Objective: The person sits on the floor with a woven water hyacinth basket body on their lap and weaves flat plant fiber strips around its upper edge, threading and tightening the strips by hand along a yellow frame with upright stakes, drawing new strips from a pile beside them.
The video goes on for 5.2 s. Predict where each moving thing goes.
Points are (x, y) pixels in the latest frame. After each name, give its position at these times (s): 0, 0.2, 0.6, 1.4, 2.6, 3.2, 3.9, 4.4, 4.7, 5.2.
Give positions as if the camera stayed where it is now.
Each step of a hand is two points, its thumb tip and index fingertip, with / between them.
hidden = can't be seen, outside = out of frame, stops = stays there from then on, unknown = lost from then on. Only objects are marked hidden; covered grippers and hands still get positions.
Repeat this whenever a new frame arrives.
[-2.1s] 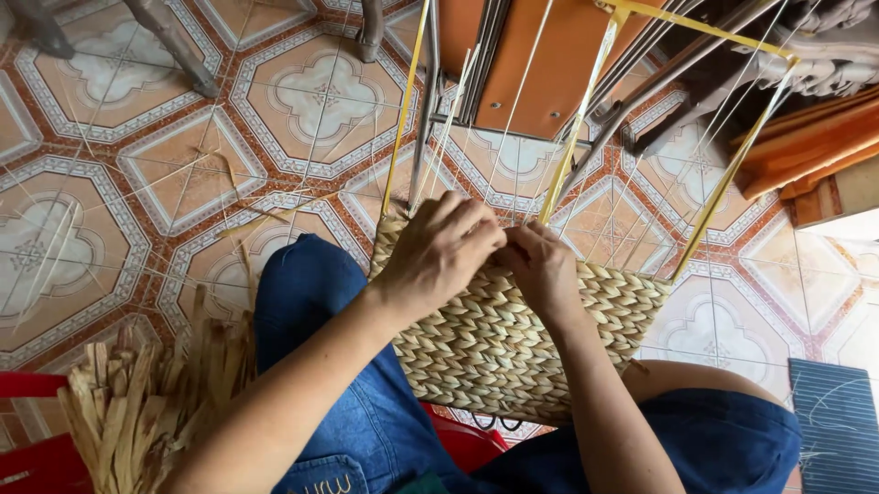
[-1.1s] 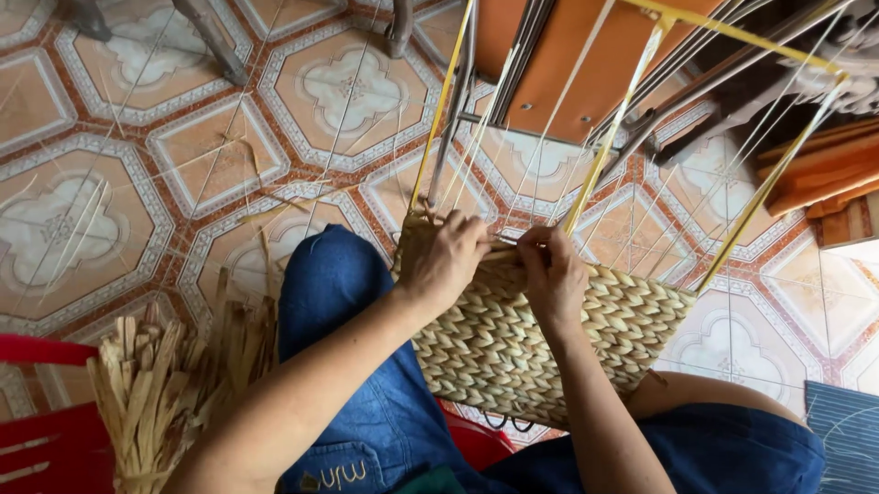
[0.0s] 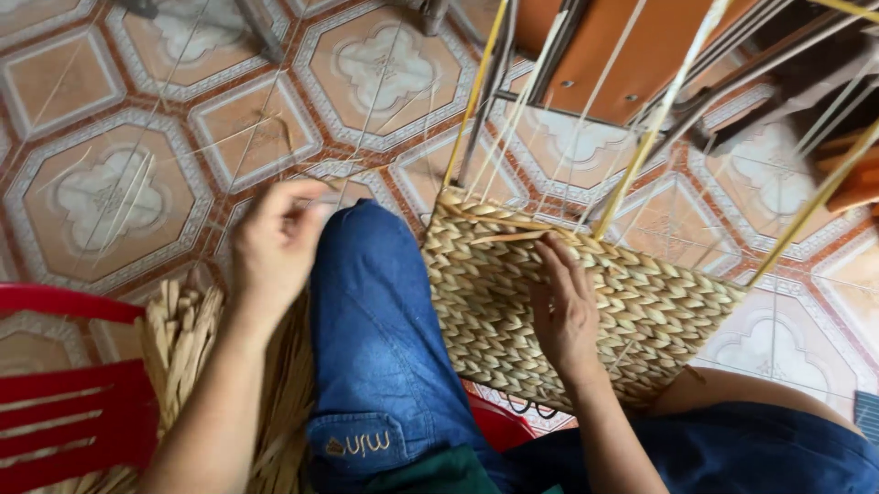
left hand: (323, 206)/(316, 188) (237, 242)/(231, 228) (274, 297)/(282, 296) (282, 271)/(284, 271) (275, 274)/(265, 270) (299, 282)/(296, 276) (256, 227)/(262, 211) (321, 324)/(297, 311) (317, 301)/(309, 307) (292, 268)/(294, 263)
right hand: (540, 282)/(541, 243) (545, 284)/(542, 244) (541, 279)/(538, 247) (541, 282)/(534, 260) (544, 282)/(532, 264) stops

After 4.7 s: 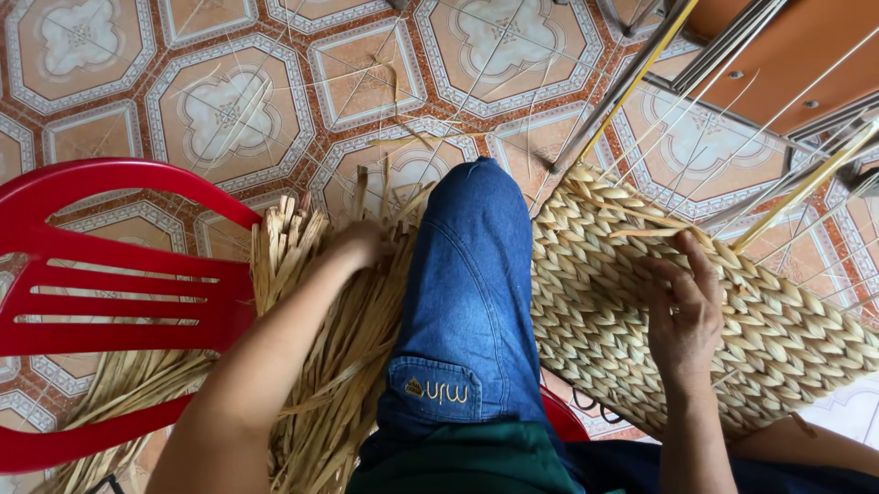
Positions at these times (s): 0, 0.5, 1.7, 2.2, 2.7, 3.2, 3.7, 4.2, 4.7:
woven basket with yellow frame: (684, 309) (681, 315) (668, 331) (670, 329) (679, 322) (669, 328) (674, 328) (678, 330) (670, 333)
flat dried fiber strip: hidden (360, 246) (517, 181) (514, 181) (514, 183) (516, 196) (518, 194) (502, 153) (668, 43)
left hand: (397, 250)/(386, 254) (384, 212)/(386, 209) (667, 244)/(660, 236) (664, 237)/(655, 234) (655, 197)/(647, 192) (673, 237)/(671, 232) (629, 243)/(644, 210) (624, 206)/(617, 196) (664, 205)/(656, 202)
right hand: (653, 282)/(648, 261) (646, 287)/(643, 264) (677, 273)/(687, 270) (699, 225)/(704, 223) (663, 231)/(671, 215) (679, 224)/(676, 221) (670, 217)/(674, 216) (640, 224)/(648, 205) (668, 220)/(675, 211)

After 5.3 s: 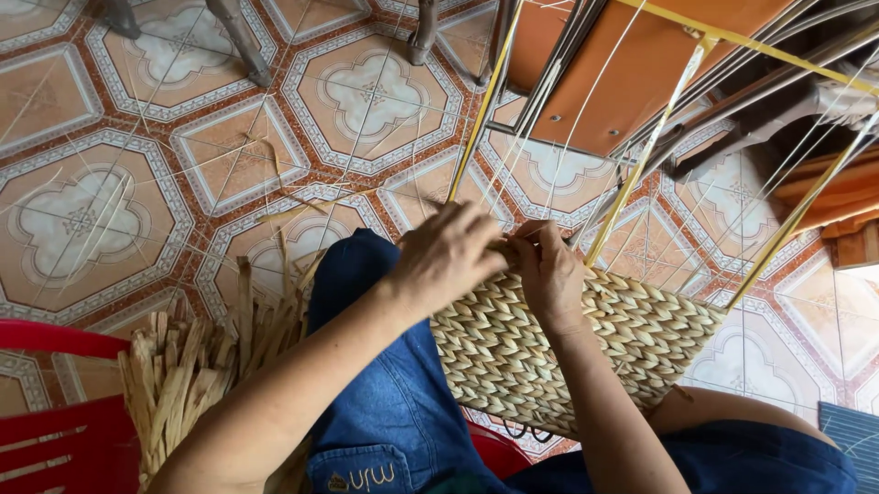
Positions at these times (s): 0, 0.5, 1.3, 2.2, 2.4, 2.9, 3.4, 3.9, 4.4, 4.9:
flat dried fiber strip: (433, 206) (429, 205) (424, 203) (442, 256) (439, 258) (445, 258) (445, 256) (439, 266) hidden hidden
flat dried fiber strip: hidden hidden hidden hidden (277, 350) (284, 338) (252, 316) (248, 255) (366, 230) (385, 222)
left hand: (502, 255)/(489, 235) (487, 234)/(477, 235) (503, 266)/(496, 258) (296, 218)/(296, 217) (272, 301)/(280, 300) (297, 293)/(285, 299) (280, 262)/(278, 266) (275, 102)/(284, 83) (492, 244)/(490, 233) (495, 244)/(491, 234)
right hand: (521, 237)/(524, 235) (498, 250)/(498, 233) (503, 236)/(505, 233) (506, 230)/(513, 229) (506, 230)/(513, 229) (512, 233)/(517, 232) (512, 233)/(518, 231) (511, 243)/(517, 240) (509, 262)/(518, 260) (500, 267)/(508, 264)

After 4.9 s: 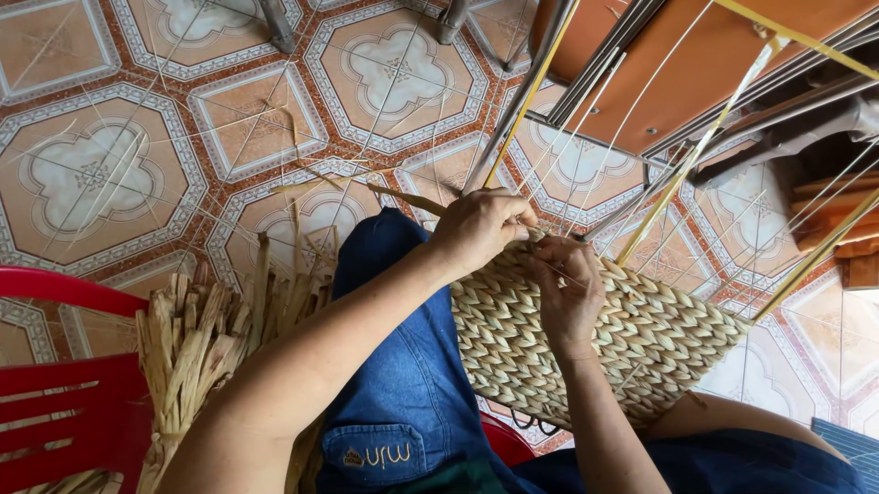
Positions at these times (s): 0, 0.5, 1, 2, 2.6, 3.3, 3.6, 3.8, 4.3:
flat dried fiber strip: hidden hidden hidden (420, 209) (376, 210) (383, 209) (372, 197) (384, 196) (426, 181)
flat dried fiber strip: (419, 202) (431, 194) (427, 203) (485, 161) (488, 212) (468, 198) (458, 192) (477, 177) (472, 170)
left hand: (529, 235)/(526, 225) (530, 231)/(522, 227) (511, 243)/(515, 222) (518, 208)/(520, 215) (487, 208)/(488, 181) (476, 213)/(492, 198) (499, 233)/(495, 224) (493, 200)/(496, 195) (508, 198)/(510, 207)
right hand: (531, 259)/(541, 257) (530, 261)/(538, 255) (543, 212)/(550, 211) (534, 220)/(533, 214) (517, 223)/(516, 217) (509, 228)/(506, 216) (495, 211)/(500, 205) (510, 214)/(516, 203) (522, 220)/(525, 219)

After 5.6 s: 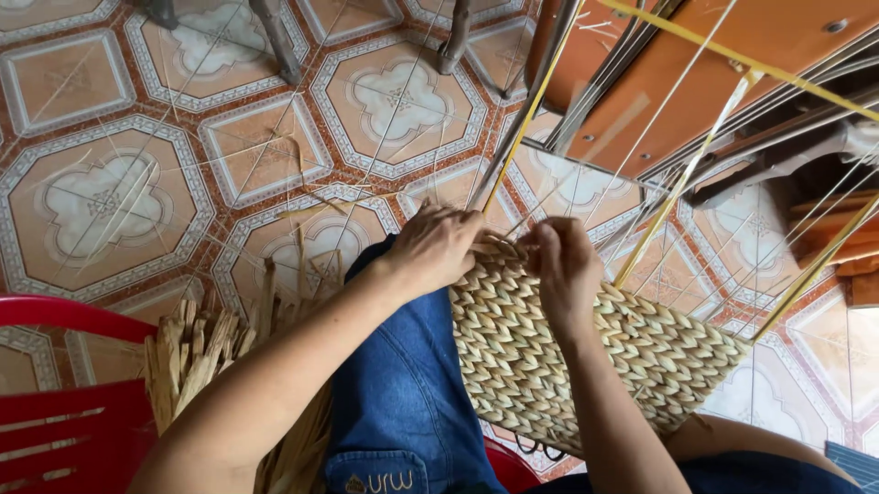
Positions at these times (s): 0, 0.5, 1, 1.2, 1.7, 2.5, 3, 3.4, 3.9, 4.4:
flat dried fiber strip: hidden hidden (453, 257) (450, 256) (457, 260) (457, 260) (446, 255) (443, 256) (428, 242) (443, 232)
flat dried fiber strip: (577, 172) (398, 108) (633, 166) (628, 210) (504, 256) (501, 247) (443, 214) (505, 246) (458, 210) (475, 222)
left hand: (469, 242)/(476, 216) (507, 236)/(475, 228) (490, 242)/(485, 234) (487, 242)/(478, 238) (488, 254)/(486, 253) (476, 240)/(498, 233) (407, 183)/(400, 187) (473, 248)/(485, 247) (431, 179)/(423, 165) (471, 227)/(467, 229)
right hand: (546, 226)/(538, 228) (494, 229)/(503, 218) (605, 182)/(611, 141) (658, 201)/(640, 181) (515, 276)/(534, 289) (510, 258)/(526, 264) (501, 270)/(501, 249) (503, 269)/(505, 239) (503, 243)/(502, 238) (500, 238)/(502, 227)

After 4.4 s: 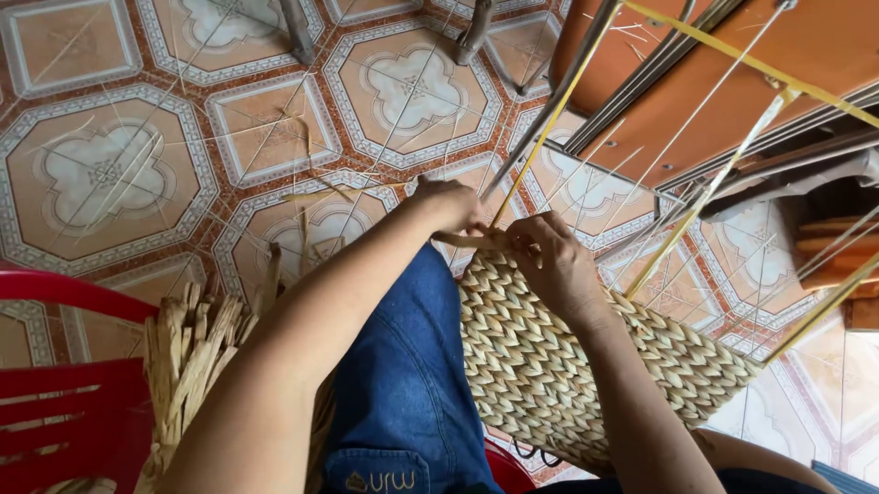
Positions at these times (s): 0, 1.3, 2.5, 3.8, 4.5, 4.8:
flat dried fiber strip: (450, 239) (446, 240) (476, 194) (492, 286) (467, 332) (472, 333)
flat dried fiber strip: (483, 231) (450, 208) (511, 207) (570, 240) (593, 156) (604, 157)
left hand: (478, 234)/(473, 236) (479, 266)/(470, 251) (473, 222)/(488, 220) (495, 229)/(499, 226) (499, 220)/(499, 213) (505, 222)/(502, 214)
right hand: (509, 249)/(512, 238) (469, 214)/(481, 214) (523, 223)/(527, 207) (496, 348)/(498, 346) (517, 228)/(521, 232) (526, 240)/(517, 243)

